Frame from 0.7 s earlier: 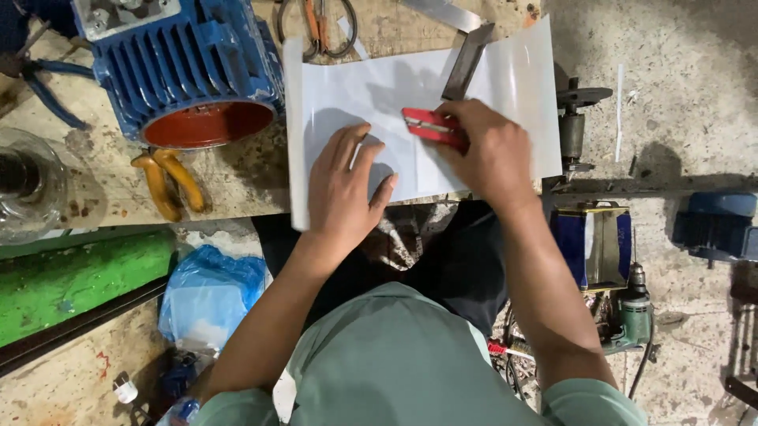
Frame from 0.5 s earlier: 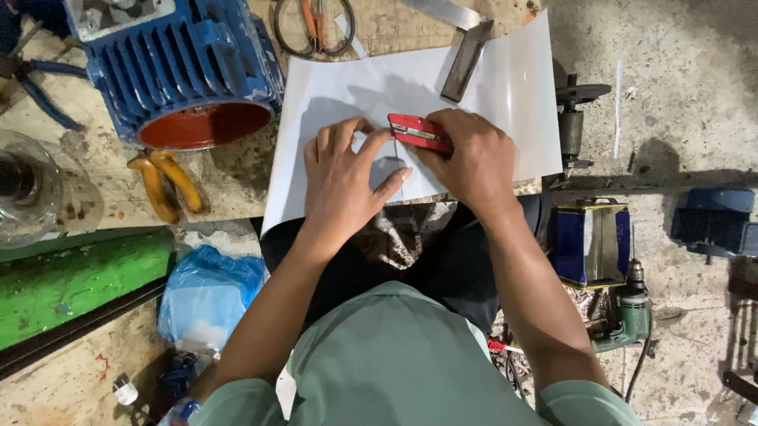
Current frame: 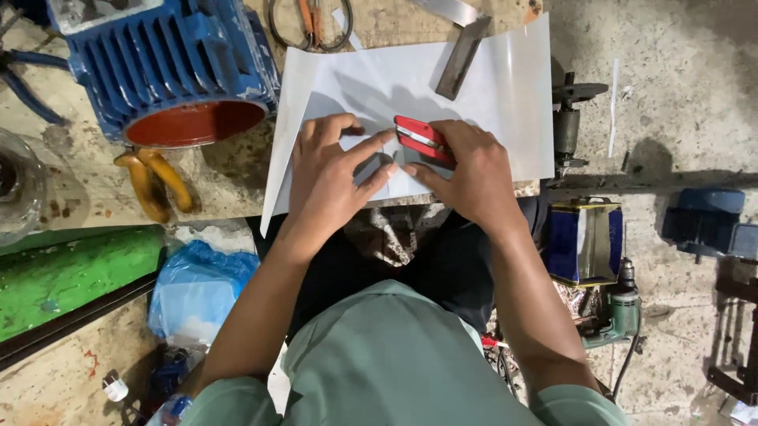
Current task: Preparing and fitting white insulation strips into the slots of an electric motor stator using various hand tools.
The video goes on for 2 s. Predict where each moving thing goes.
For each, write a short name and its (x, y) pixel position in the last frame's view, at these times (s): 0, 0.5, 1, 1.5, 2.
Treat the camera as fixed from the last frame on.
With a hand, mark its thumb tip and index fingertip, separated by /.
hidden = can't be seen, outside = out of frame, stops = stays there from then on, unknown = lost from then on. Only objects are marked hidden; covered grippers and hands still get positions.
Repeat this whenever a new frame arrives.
left hand: (390, 168)/(390, 137) (393, 182)/(393, 136) stops
right hand: (412, 169)/(428, 129) (409, 179)/(425, 130) (417, 188)/(425, 132) stops

